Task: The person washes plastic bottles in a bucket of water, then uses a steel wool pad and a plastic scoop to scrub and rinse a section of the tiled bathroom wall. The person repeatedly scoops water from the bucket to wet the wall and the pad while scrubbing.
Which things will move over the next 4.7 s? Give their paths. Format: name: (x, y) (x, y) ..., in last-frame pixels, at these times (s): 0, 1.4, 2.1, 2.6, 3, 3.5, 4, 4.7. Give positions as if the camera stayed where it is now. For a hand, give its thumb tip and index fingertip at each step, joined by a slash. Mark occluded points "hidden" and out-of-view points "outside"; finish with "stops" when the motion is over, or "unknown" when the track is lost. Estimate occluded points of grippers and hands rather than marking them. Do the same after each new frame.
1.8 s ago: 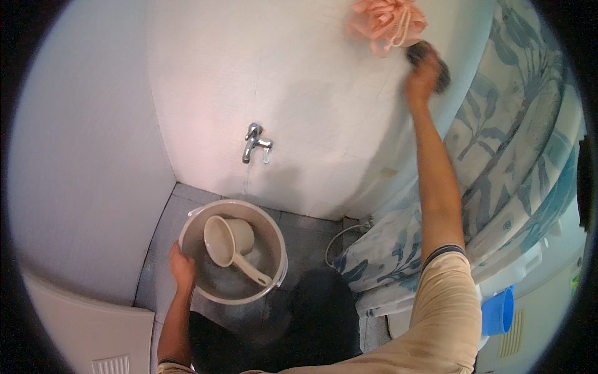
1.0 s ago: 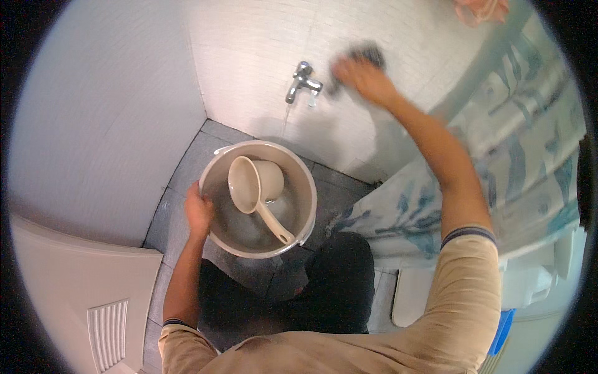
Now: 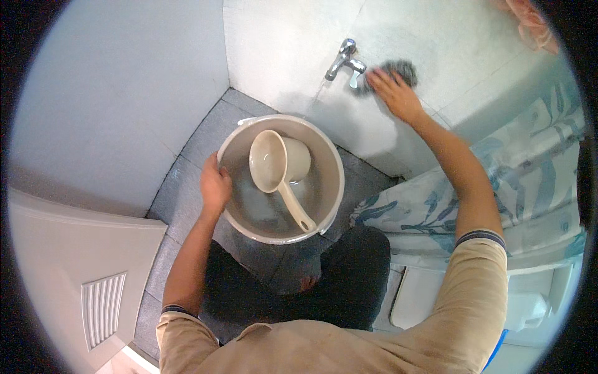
gray steel wool pad: (392, 76) (343, 102) (354, 88) (295, 59) (331, 96) (314, 66) (304, 42) (314, 108)
right hand: (384, 96)/(370, 80) (338, 119)/(332, 111) (353, 108)/(338, 97) (290, 75)/(279, 66) (325, 108)/(315, 99) (310, 80)/(295, 68) (304, 59)/(291, 45) (306, 122)/(298, 112)

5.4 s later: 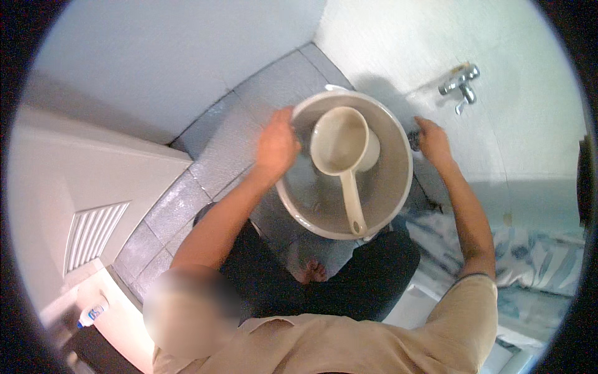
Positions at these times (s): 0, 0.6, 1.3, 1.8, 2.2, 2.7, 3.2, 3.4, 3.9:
cream plastic scoop with handle: (345, 145) (327, 157) hidden (567, 181) (567, 240) (563, 244) (532, 273) (582, 186) (560, 281)
left hand: (290, 132)/(291, 111) (257, 173)/(246, 150) outside/(145, 372) outside outside/(133, 373) outside/(127, 368) outside outside outside
right hand: (415, 129)/(415, 123) (321, 186)/(331, 183) unknown

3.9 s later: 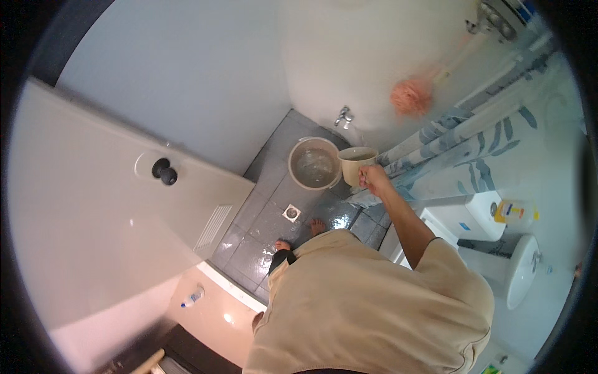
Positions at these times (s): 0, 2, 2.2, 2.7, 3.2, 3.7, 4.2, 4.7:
cream plastic scoop with handle: (357, 165) (321, 169) stops
left hand: (259, 309)/(261, 307) (269, 330)/(273, 335) (269, 329)/(272, 333) (272, 325)/(273, 328) (273, 319)/(273, 321) (275, 326)/(278, 329) (272, 326)/(275, 327) (276, 321)/(277, 320)
right hand: (360, 167)/(357, 165) (349, 113)/(345, 113) (350, 114)/(347, 113) (349, 115)/(347, 114) (357, 138)/(360, 132) (339, 124)/(339, 125) (354, 126)/(356, 126) (357, 131)/(360, 129)

